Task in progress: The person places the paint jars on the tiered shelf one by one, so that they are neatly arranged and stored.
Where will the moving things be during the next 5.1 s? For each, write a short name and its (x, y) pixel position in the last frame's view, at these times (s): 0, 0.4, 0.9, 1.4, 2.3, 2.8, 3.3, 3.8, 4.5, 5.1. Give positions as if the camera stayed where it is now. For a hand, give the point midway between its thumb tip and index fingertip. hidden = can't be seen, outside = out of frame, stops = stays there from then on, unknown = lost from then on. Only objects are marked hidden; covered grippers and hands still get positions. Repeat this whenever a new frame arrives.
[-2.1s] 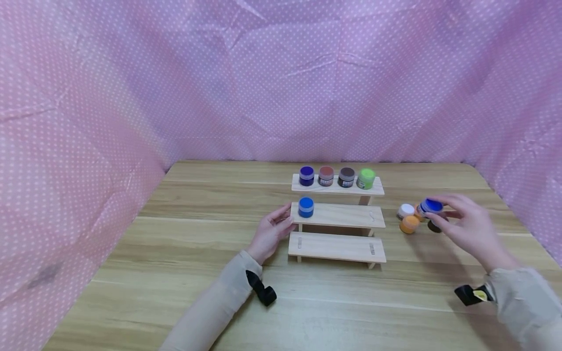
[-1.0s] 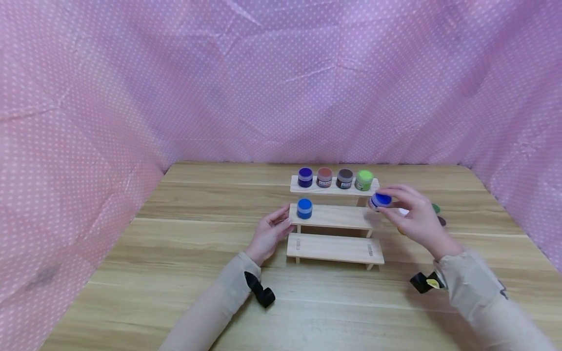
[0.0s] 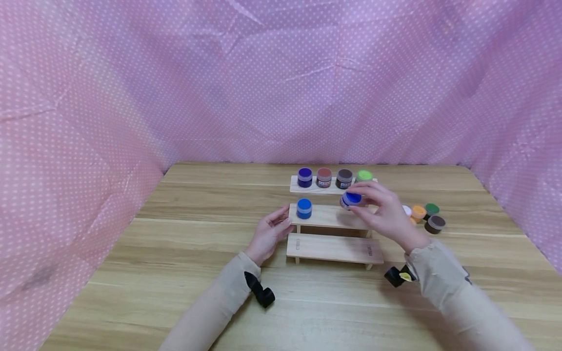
royal blue paint jar: (351, 200) (343, 203) (331, 208) (326, 211) stops
right hand: (348, 201) (340, 205) (327, 211) (321, 212) (320, 211) (321, 213) (332, 216) (345, 220) (370, 228) (384, 233)

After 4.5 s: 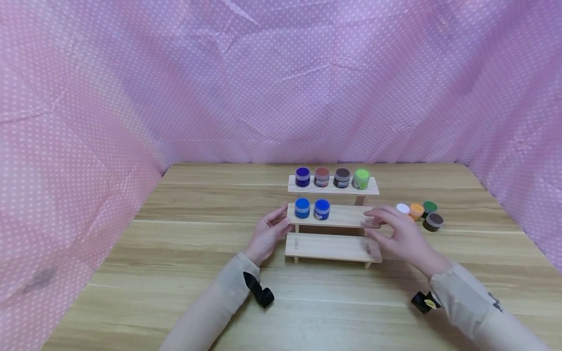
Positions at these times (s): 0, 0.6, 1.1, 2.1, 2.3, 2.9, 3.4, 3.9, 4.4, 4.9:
right hand: (366, 226) (381, 230) (392, 232) (427, 225) (430, 223) (434, 220) (430, 221) stops

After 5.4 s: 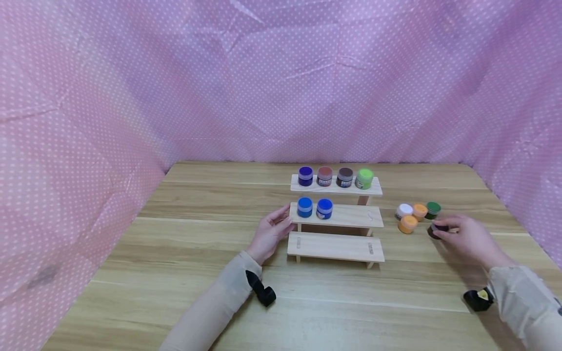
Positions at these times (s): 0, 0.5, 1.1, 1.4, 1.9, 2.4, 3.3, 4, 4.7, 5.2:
dark brown paint jar: (437, 230) (436, 234) (434, 233) (434, 231) (432, 225) (414, 221) (370, 208) (349, 209) (345, 210) (344, 209)
right hand: (435, 230) (434, 233) (429, 232) (428, 232) (427, 225) (411, 221) (366, 211) (345, 211) (340, 210) (339, 210)

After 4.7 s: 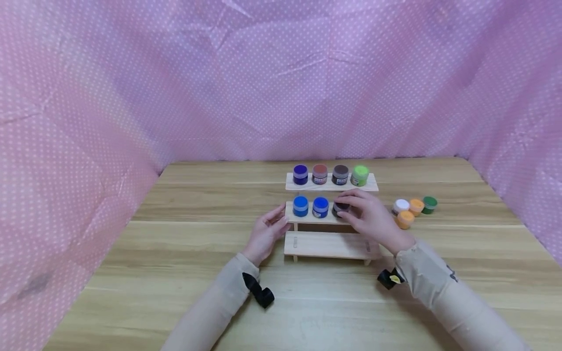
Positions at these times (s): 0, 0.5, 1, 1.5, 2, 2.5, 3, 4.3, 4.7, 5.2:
right hand: (336, 208) (335, 209) (339, 206) (350, 207) (363, 211) (376, 213) (395, 212) (411, 216) (410, 218) (404, 219)

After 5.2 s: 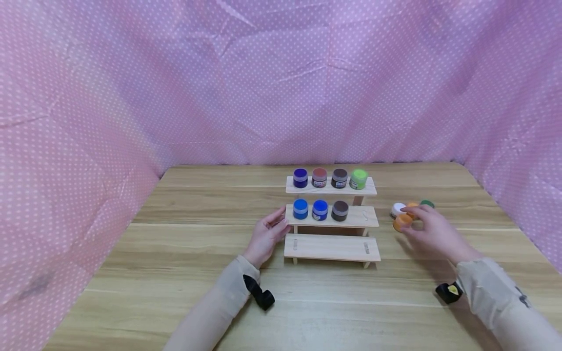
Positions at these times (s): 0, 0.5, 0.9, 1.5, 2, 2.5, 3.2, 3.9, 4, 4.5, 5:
orange paint jar: (403, 222) (403, 223) (402, 224) (401, 227) (398, 230) (395, 233) (392, 231) (394, 223) (395, 221) (394, 212) (382, 205)
right hand: (401, 220) (399, 223) (398, 225) (397, 228) (396, 231) (392, 232) (388, 231) (391, 223) (392, 220) (392, 212) (383, 205)

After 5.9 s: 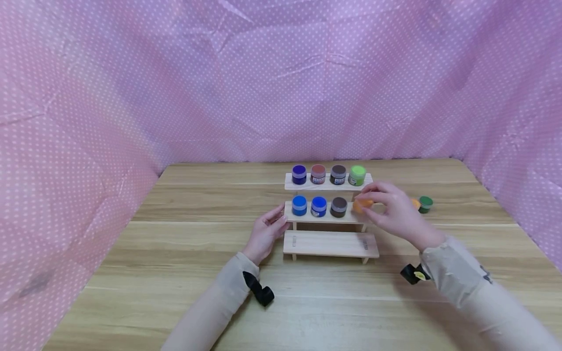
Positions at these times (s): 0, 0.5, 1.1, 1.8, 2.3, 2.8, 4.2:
right hand: (360, 206) (357, 210) (356, 210) (359, 209) (373, 210) (394, 213) (427, 205)

